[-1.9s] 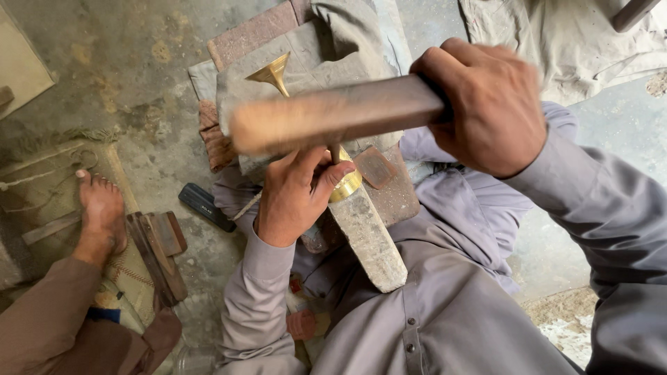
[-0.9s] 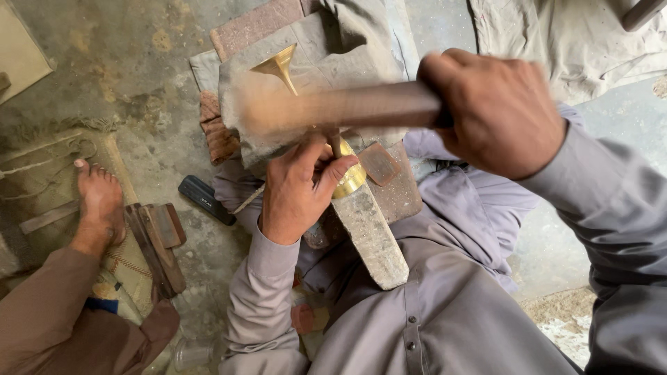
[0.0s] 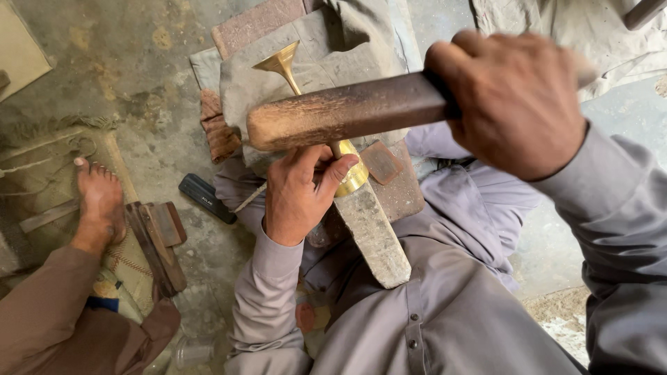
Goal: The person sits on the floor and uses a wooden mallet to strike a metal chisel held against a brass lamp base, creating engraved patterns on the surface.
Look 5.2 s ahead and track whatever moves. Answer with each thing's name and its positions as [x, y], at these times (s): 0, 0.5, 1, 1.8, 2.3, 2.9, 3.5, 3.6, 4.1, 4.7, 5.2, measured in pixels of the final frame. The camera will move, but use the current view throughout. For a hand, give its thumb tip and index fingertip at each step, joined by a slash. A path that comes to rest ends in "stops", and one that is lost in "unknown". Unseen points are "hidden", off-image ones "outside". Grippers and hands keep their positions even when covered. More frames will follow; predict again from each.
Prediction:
long wooden mallet stick: [412, 101] [429, 99] [415, 103] [478, 155] [398, 348] [426, 343] [424, 201] [419, 197] [552, 117] [344, 88] [390, 96]
small metal chisel: [336, 152] [332, 150] [324, 153] [261, 206] [264, 223] [272, 248] [268, 226] [272, 212] [293, 175] [296, 165] [299, 171]
left hand: [354, 158]/[329, 154] [355, 159]/[329, 150] [346, 156]/[324, 148] [277, 201]/[264, 197] [272, 219]/[260, 217] [281, 243]/[269, 237] [282, 221]/[266, 212] [285, 207]/[267, 198] [314, 177]/[292, 162] [319, 173]/[297, 166] [318, 174]/[296, 167]
right hand: [444, 88]/[454, 77] [456, 90]/[468, 77] [430, 88]/[444, 78] [466, 184]/[492, 174] [398, 353]/[345, 299] [381, 264]/[351, 240] [414, 221]/[427, 183] [418, 218]/[427, 179] [521, 183]/[523, 127] [396, 91]/[363, 59] [398, 91]/[369, 67]

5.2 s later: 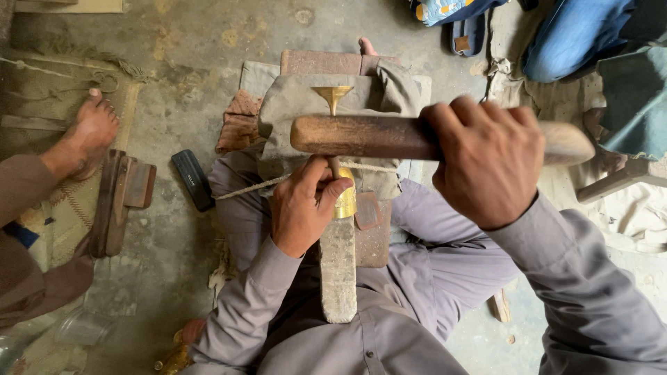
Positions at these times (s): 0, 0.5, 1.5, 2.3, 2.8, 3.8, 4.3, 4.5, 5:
long wooden mallet stick: [438, 139] [425, 137] [448, 152] [441, 150] [452, 133] [472, 168] [459, 174] [471, 178] [488, 182]
small metal chisel: [335, 170] [335, 168] [337, 172] [338, 181] [341, 178] [343, 191] [348, 193] [349, 191] [350, 185]
left hand: [350, 178]/[333, 166] [351, 179]/[332, 173] [352, 181]/[337, 174] [357, 182]/[337, 179] [359, 187]/[341, 184] [359, 193]/[341, 189] [364, 198]/[347, 187] [363, 195]/[344, 190] [361, 188]/[347, 183]
right hand: [443, 139]/[434, 113] [442, 147]/[442, 121] [458, 151]/[459, 135] [461, 153]/[454, 129] [463, 156]/[460, 121] [482, 172]/[469, 143] [479, 170]/[472, 152] [485, 176]/[479, 153] [494, 179]/[488, 165]

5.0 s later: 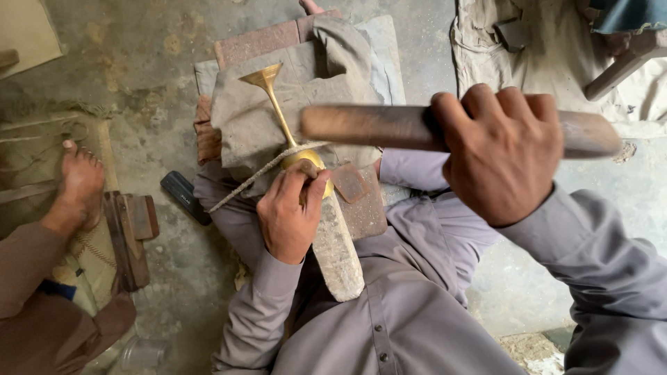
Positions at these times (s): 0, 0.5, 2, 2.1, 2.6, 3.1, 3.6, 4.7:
long wooden mallet stick: [453, 129] [448, 130] [432, 145] [458, 117] [441, 141] [480, 102] [452, 142] [450, 192]
small metal chisel: [313, 173] [308, 147] [333, 160] [333, 156] [333, 157] [332, 160] [332, 166] [335, 179]
left hand: [324, 173]/[310, 171] [325, 155]/[308, 129] [341, 170]/[337, 138] [342, 171]/[336, 141] [338, 175]/[332, 143] [336, 176]/[334, 146] [335, 181]/[338, 148] [334, 194]/[343, 166]
right hand: [460, 124]/[448, 111] [471, 159]/[448, 103] [444, 157]/[440, 116] [443, 160]/[447, 120] [453, 158]/[449, 116] [452, 160]/[447, 115] [456, 157]/[455, 123] [452, 197]/[456, 163]

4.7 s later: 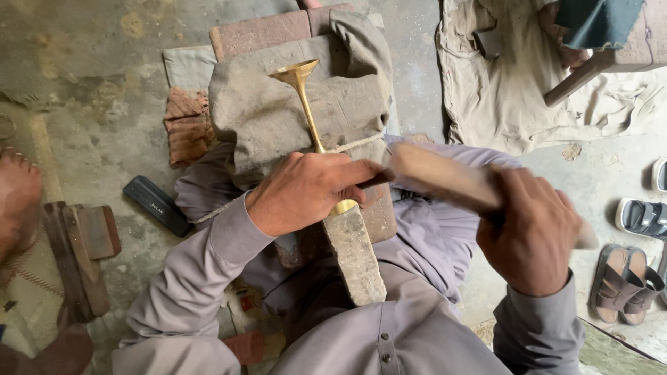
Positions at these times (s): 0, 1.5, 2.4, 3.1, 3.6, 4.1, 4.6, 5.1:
long wooden mallet stick: [485, 194] [487, 208] [489, 80] [464, 102] [479, 85] [474, 110] [474, 118] [493, 88]
small metal chisel: [370, 182] [285, 160] [359, 125] [357, 128] [359, 131] [356, 133] [357, 139] [357, 139]
left hand: [369, 199]/[379, 168] [309, 169]/[292, 147] [367, 145]/[353, 114] [362, 148]/[348, 122] [361, 149]/[353, 123] [361, 150]/[351, 126] [361, 156]/[353, 126] [359, 158]/[352, 130]
right hand: [484, 198]/[495, 166] [482, 231]/[489, 202] [483, 121]/[486, 86] [482, 122]/[477, 93] [481, 121]/[474, 94] [482, 125]/[481, 100] [487, 127]/[482, 95] [490, 122]/[486, 92]

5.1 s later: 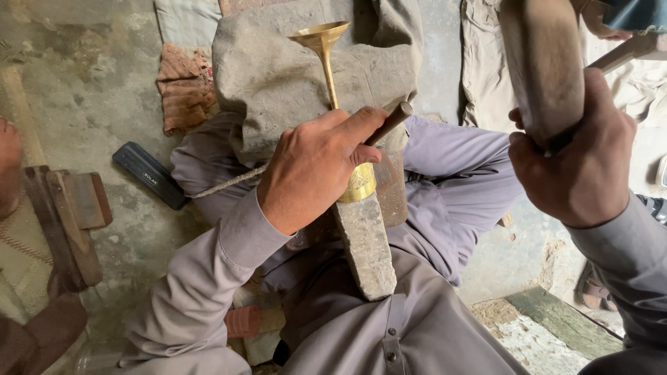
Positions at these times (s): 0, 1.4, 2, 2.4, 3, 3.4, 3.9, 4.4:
long wooden mallet stick: [547, 83] [516, 115] [522, 105] [510, 100] [507, 119] [488, 116] [483, 108] [524, 115]
small metal chisel: [381, 130] [362, 138] [354, 144] [350, 150] [345, 158] [342, 164] [337, 157] [300, 130]
left hand: [380, 152]/[377, 119] [372, 158]/[364, 124] [363, 159]/[358, 125] [362, 166]/[353, 135] [358, 170]/[343, 150] [358, 170]/[340, 150] [353, 169]/[336, 151] [331, 135]/[301, 119]
right hand: [535, 123]/[538, 88] [532, 134]/[541, 87] [518, 128]/[526, 83] [519, 125]/[521, 78] [514, 138]/[520, 90] [515, 133]/[497, 86] [513, 130]/[503, 88] [547, 133]/[558, 83]

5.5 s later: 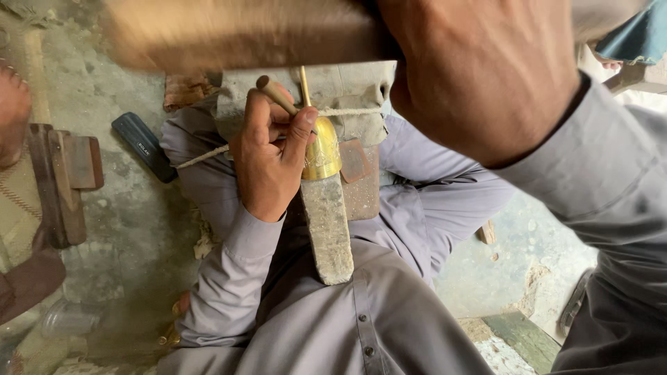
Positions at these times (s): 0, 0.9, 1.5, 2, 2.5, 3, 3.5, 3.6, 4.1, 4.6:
long wooden mallet stick: [375, 26] [397, 35] [392, 31] [455, 55] [441, 35] [467, 61] [468, 40] [473, 66] [480, 72] [490, 67]
small metal chisel: [287, 105] [297, 100] [301, 102] [310, 109] [313, 104] [321, 115] [326, 113] [327, 121] [331, 118] [335, 120]
left hand: [312, 110]/[292, 111] [323, 109]/[299, 111] [327, 113]/[306, 115] [332, 114]/[310, 113] [335, 117]/[314, 111] [342, 121]/[318, 114] [347, 124]/[322, 117] [348, 125]/[321, 117] [349, 128]/[326, 119] [351, 131]/[329, 120]
right hand: [426, 12]/outside [462, 44]/[440, 19] [471, 45]/[428, 4] [494, 66]/[456, 31] [496, 69]/[461, 35] [508, 72]/[475, 43] [492, 69]/[468, 41] [487, 69]/[465, 41] [507, 75]/[482, 47] [504, 94]/[483, 69]

